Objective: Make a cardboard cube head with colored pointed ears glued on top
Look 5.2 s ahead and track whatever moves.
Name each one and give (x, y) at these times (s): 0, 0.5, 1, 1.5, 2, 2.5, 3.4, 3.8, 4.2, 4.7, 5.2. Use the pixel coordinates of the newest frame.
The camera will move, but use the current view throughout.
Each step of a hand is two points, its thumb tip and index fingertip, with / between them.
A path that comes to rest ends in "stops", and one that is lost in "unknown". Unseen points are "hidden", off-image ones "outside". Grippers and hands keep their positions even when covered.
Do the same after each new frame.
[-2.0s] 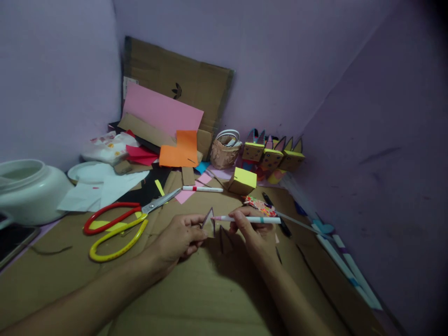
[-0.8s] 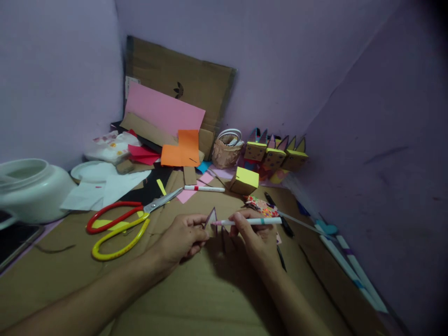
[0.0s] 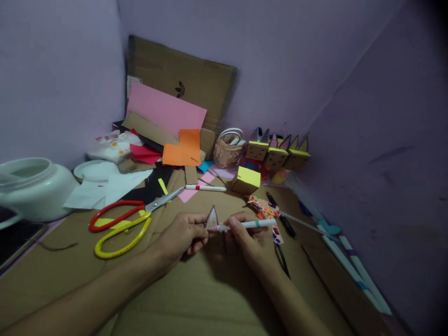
small pointed cardboard ear with dark outline: (212, 220) (212, 220) (208, 222) (207, 223) (206, 223) (207, 225) (207, 225) (207, 226) (206, 228) stops
left hand: (210, 235)/(212, 234) (211, 235)/(215, 233) (210, 218)/(208, 229) (209, 224)/(209, 231) (205, 225)/(206, 231) (206, 224)/(205, 231) (204, 232)/(208, 232) (205, 233)/(209, 235) (206, 231)/(209, 235) (203, 232)/(210, 236) (201, 234)/(209, 237)
right hand: (229, 217)/(226, 228) (229, 216)/(226, 226) (227, 218)/(225, 230) (226, 220)/(223, 231) (222, 224)/(221, 233) (221, 224)/(221, 235) (225, 221)/(223, 232) (225, 221)/(223, 233) (227, 217)/(225, 227) stops

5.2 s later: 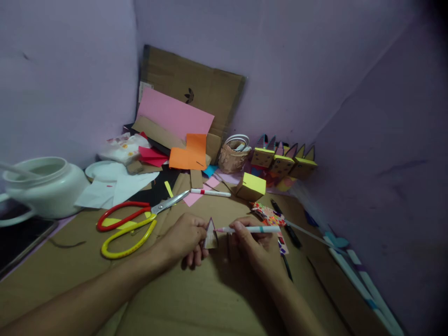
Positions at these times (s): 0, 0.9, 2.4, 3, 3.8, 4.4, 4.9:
white marker with pink tip and teal band: (248, 230) (252, 230) (243, 234) (245, 235) (242, 238) stops
right hand: (233, 224)/(231, 234) (237, 222)/(234, 233) (228, 229)/(226, 237) (230, 229)/(229, 239) (227, 232)/(225, 242) (226, 232)/(223, 239) (223, 235)/(221, 244)

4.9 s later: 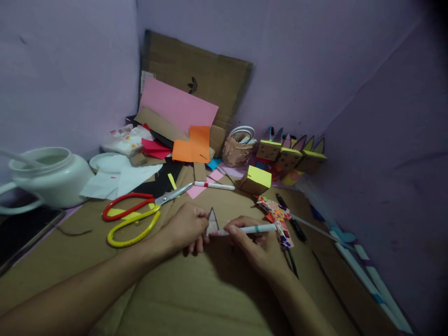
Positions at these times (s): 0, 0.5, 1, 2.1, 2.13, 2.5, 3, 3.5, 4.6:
white marker with pink tip and teal band: (244, 231) (246, 231) (253, 225) (261, 230) (260, 230) (254, 232) stops
right hand: (227, 226)/(225, 235) (230, 224)/(229, 233) (237, 217)/(234, 227) (248, 221)/(246, 232) (247, 221)/(245, 231) (241, 226)/(240, 236) stops

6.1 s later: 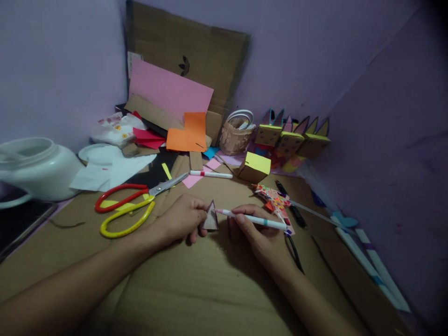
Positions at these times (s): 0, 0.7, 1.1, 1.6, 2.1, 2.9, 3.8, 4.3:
white marker with pink tip and teal band: (251, 219) (247, 225) (255, 217) (261, 217) (253, 223) (256, 223) (256, 222) (253, 224)
small pointed cardboard ear with dark outline: (211, 217) (209, 226) (212, 234) (213, 223) (216, 218) stops
left hand: (205, 218)/(214, 223) (204, 219)/(213, 222) (210, 225)/(215, 219) (205, 224)/(210, 213) (210, 221)/(214, 216) (207, 220)/(210, 212) stops
right hand: (235, 216)/(231, 217) (231, 221)/(228, 227) (238, 212)/(235, 219) (245, 210)/(241, 218) (236, 218)/(232, 222) (239, 217)/(236, 227) (239, 218)/(234, 226) (236, 218)/(232, 224)

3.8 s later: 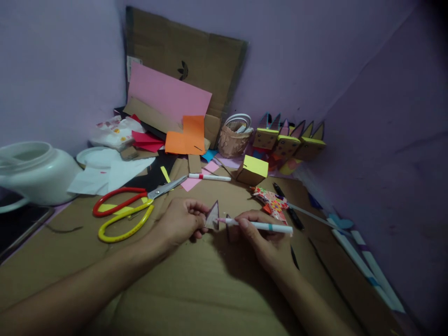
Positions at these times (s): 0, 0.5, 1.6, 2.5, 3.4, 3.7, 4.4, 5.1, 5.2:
white marker with pink tip and teal band: (254, 225) (251, 227) (246, 230) (253, 229) (256, 221) (252, 225) (255, 223) (256, 219) (254, 222)
right hand: (237, 221)/(233, 229) (234, 221)/(231, 227) (231, 227)/(226, 232) (236, 222)/(233, 234) (240, 217)/(235, 218) (236, 219)/(232, 224) (238, 218)/(234, 222) (241, 215)/(236, 217) (239, 217)/(235, 223)

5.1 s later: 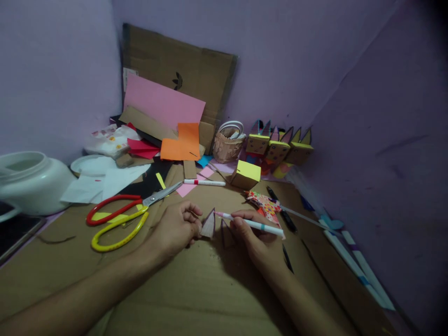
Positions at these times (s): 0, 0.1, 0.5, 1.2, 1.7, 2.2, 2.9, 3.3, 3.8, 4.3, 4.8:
white marker with pink tip and teal band: (249, 223) (247, 226) (246, 227) (245, 228) (245, 229) (246, 230) (245, 231) (246, 230) (242, 235) (241, 234) (242, 220)
small pointed cardboard ear with dark outline: (209, 225) (209, 225) (209, 225) (209, 225) (209, 223) (209, 223) (208, 223) (208, 222) (208, 221) (208, 221) (201, 217)
left hand: (199, 229)/(200, 216) (199, 229)/(200, 216) (199, 229)/(200, 216) (200, 229)/(200, 216) (201, 227)/(200, 214) (202, 228)/(200, 215) (200, 227)/(199, 214) (200, 227)/(199, 214) (200, 226)/(199, 214) (200, 227)/(199, 214) (197, 217)/(196, 210)
right hand: (234, 220)/(230, 221) (232, 221)/(229, 228) (231, 223)/(227, 228) (229, 224)/(224, 227) (231, 224)/(228, 232) (232, 222)/(229, 233) (230, 226)/(226, 234) (230, 226)/(226, 232) (228, 229)/(226, 238) (226, 231)/(224, 239) (227, 246)/(226, 217)

